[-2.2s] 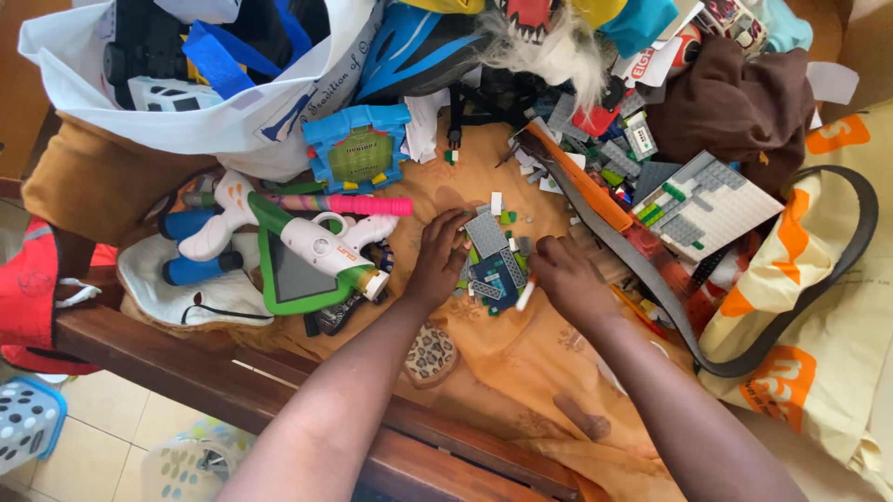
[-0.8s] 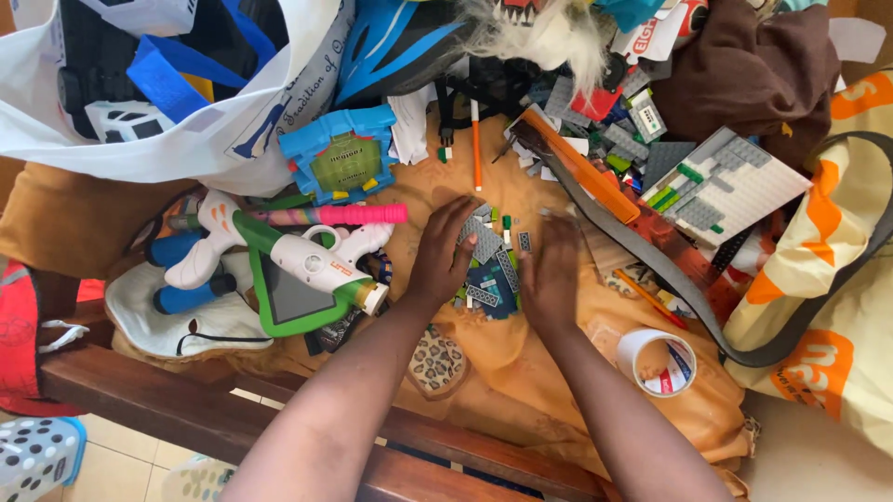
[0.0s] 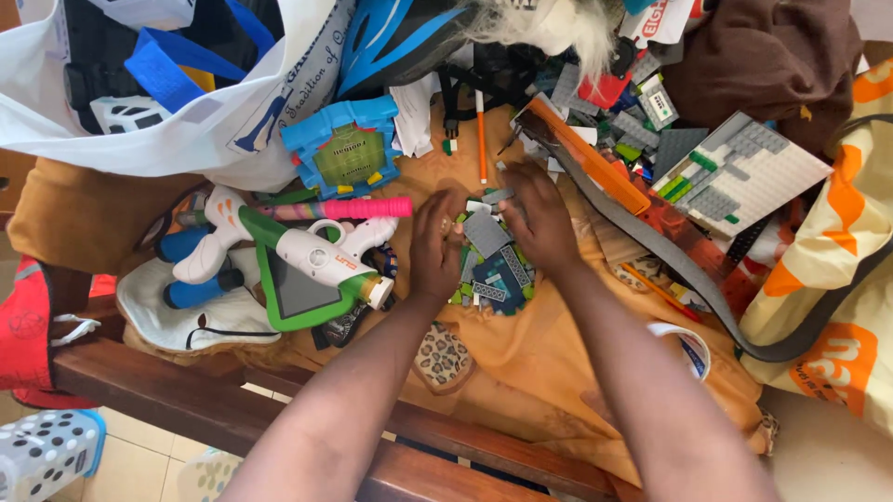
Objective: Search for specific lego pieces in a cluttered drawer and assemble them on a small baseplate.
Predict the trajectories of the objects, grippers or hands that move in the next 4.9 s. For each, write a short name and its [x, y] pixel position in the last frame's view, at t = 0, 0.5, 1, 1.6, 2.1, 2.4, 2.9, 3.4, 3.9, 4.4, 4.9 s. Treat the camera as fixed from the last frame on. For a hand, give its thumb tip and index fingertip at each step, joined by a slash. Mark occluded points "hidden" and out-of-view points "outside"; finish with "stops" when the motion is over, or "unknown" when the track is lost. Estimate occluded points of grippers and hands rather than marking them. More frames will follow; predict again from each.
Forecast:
bunch of grey and blue lego plates: [493, 257] [480, 262] [478, 257] [440, 267] [186, 409] outside outside outside outside hidden hidden
left hand: [460, 225]/[450, 193] [477, 248]/[454, 215] [474, 224]/[468, 209] [397, 211]/[394, 206] [50, 382]/[72, 356] outside outside outside outside outside outside
right hand: [511, 195]/[518, 165] [482, 257]/[474, 226] [485, 229]/[478, 211] [432, 218]/[416, 196] [133, 358]/[120, 314] outside outside outside outside/[214, 501] outside outside

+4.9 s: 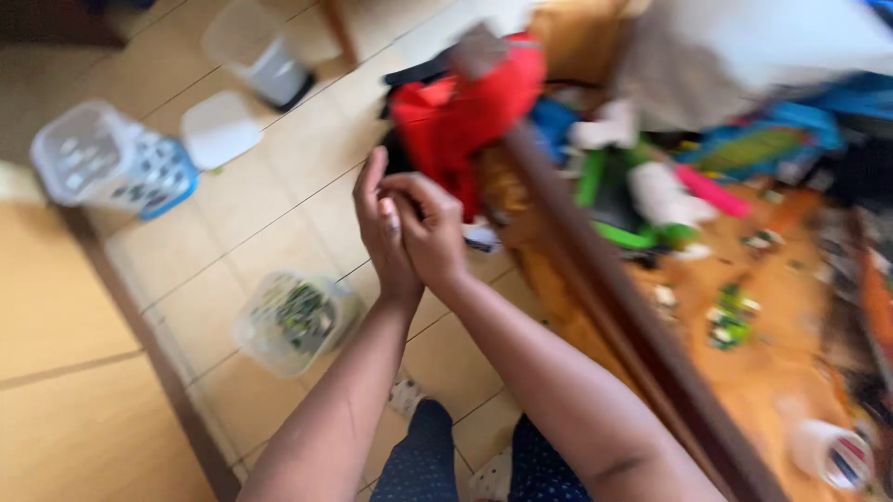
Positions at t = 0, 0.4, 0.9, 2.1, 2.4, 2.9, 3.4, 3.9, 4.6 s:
left hand: [380, 200]/[369, 155] [748, 267]/[741, 264] [645, 274]/[650, 258] [641, 278]/[635, 269] [666, 275]/[668, 263] [670, 275]/[682, 253] [676, 285]/[692, 277] [690, 291]/[704, 280] [687, 286]/[689, 270]
right hand: [387, 199]/[382, 187] [797, 262]/[794, 254] [757, 279]/[756, 267] [738, 244]/[739, 224] [776, 236]/[801, 210] [774, 288]/[803, 268] [779, 257]/[802, 233] [782, 245]/[824, 221] [723, 329]/[749, 288]

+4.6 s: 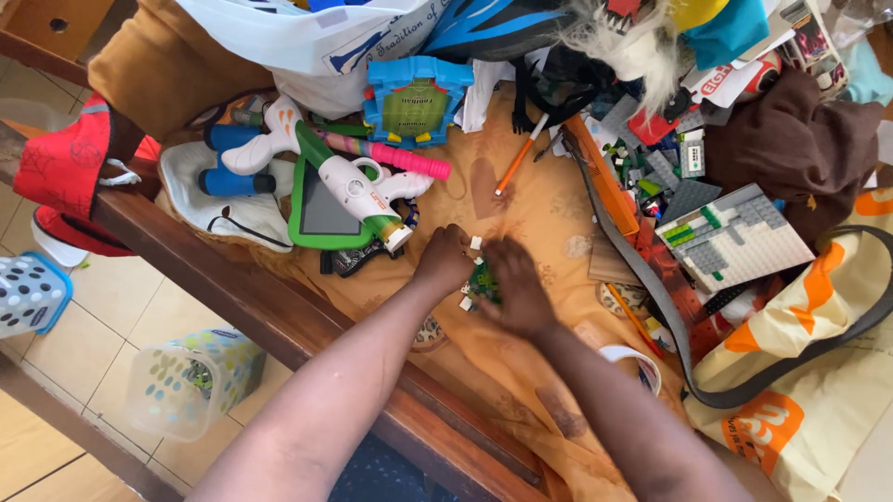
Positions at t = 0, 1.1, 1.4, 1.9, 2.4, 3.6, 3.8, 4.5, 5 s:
handful of small green and white lego bricks: [481, 279] [496, 263] [491, 207] [481, 191] [481, 192] [472, 181] [472, 185] [472, 198] [472, 176]
left hand: [466, 257]/[464, 240] [500, 232]/[503, 232] [471, 180]/[497, 193] [477, 167]/[497, 170] [478, 164]/[499, 159] [461, 155]/[477, 149] [460, 158]/[481, 153] [477, 164]/[515, 164] [464, 147]/[475, 145]
right hand: [477, 298]/[486, 249] [484, 256]/[481, 244] [478, 201]/[481, 192] [476, 187]/[489, 176] [506, 195]/[509, 177] [493, 301]/[479, 275] [491, 290]/[487, 268] [456, 180]/[467, 183] [472, 253]/[476, 232]

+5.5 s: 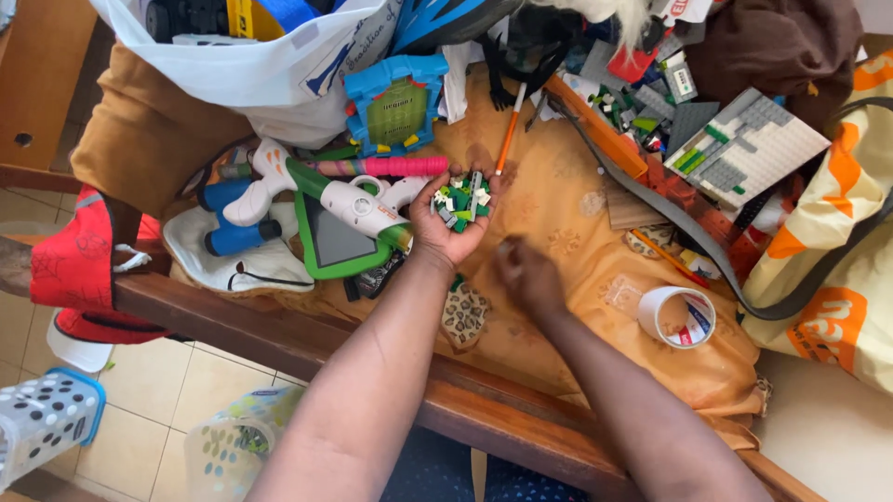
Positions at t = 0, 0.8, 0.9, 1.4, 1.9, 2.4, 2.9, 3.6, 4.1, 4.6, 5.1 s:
handful of small green and white lego bricks: [462, 201] [463, 197] [462, 202] [461, 199] [457, 199] [456, 191] [461, 197] [219, 294] outside [193, 494] [206, 462]
left hand: [445, 172]/[456, 170] [446, 168]/[457, 165] [445, 172]/[454, 167] [443, 170]/[453, 166] [440, 169]/[450, 165] [433, 165]/[441, 157] [440, 173]/[450, 166] [143, 293]/[146, 280] outside outside [162, 485]/[180, 477]
right hand: [498, 254]/[507, 244] [469, 299]/[474, 288] [472, 294]/[477, 286] [546, 198]/[541, 210] [499, 271]/[518, 277] [467, 228]/[471, 188] [499, 244]/[506, 267] [286, 233]/[262, 253] [31, 455]/[10, 465] [189, 474]/[187, 479] [194, 448]/[203, 450]

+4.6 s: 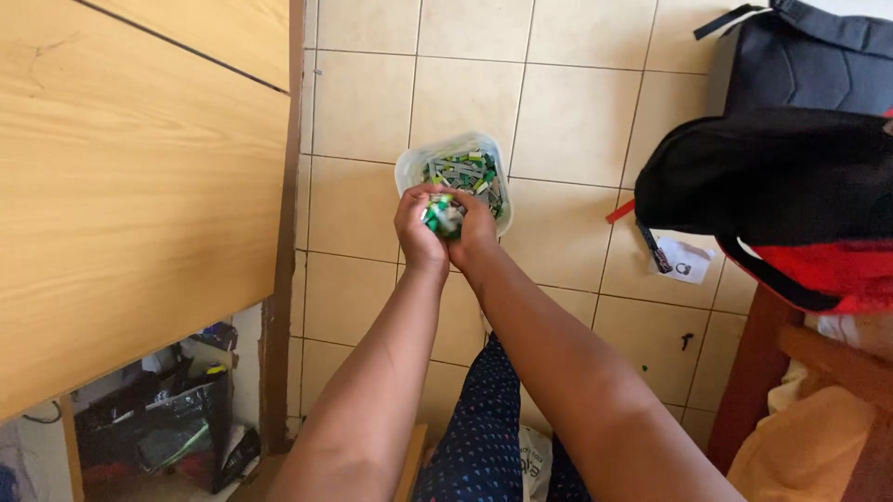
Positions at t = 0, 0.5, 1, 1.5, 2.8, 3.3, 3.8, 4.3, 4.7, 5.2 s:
handful of small green and white lego bricks: [444, 216] [462, 195] hidden hidden hidden hidden hidden hidden hidden hidden
left hand: [419, 197]/[430, 190] [448, 175]/[433, 169] [611, 217]/[596, 179] outside outside outside outside outside outside outside
right hand: [453, 190]/[442, 186] [482, 179]/[466, 179] [606, 200]/[569, 187] outside outside outside outside outside outside outside

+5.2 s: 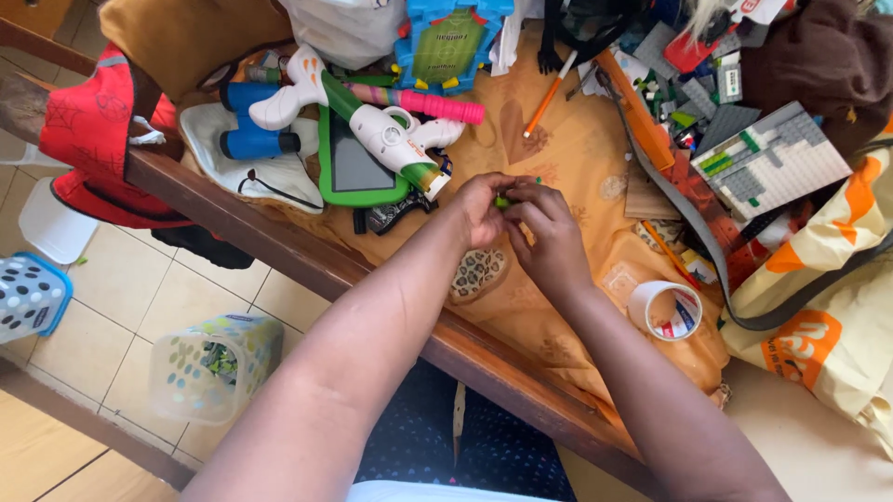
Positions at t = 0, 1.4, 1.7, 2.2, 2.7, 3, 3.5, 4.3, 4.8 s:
a few green lego bricks: [501, 202] [478, 209] [481, 210] [473, 207] [469, 204] [472, 204] [468, 205] [473, 202] [484, 206]
long grey belt: [712, 248] [712, 248] [702, 261] [692, 304] [687, 210] stops
orange plastic track strip: [640, 117] [640, 117] [636, 116] [600, 260] [534, 219] stops
red toy vehicle: [689, 50] [689, 50] [689, 50] [689, 50] [689, 50] [650, 78] [587, 117] [613, 164] [705, 232]
cluster of grey and green lego pieces: hidden [685, 98] [685, 98] [685, 98] [643, 105] [619, 105] [503, 170] [518, 175] [518, 175]
left hand: [512, 179]/[530, 182] [475, 182]/[479, 192] [476, 185]/[481, 196] [471, 179]/[472, 192] [466, 176]/[467, 188] [467, 175]/[469, 191] [463, 176]/[466, 191] [470, 174]/[472, 187] [480, 178]/[481, 191]
right hand: [507, 224]/[512, 215] [593, 194]/[592, 176] [591, 174]/[616, 142] [538, 237]/[527, 212] [589, 138]/[627, 96] [581, 135]/[596, 107] [503, 196]/[518, 166] [602, 199]/[625, 164] [584, 132]/[616, 97]

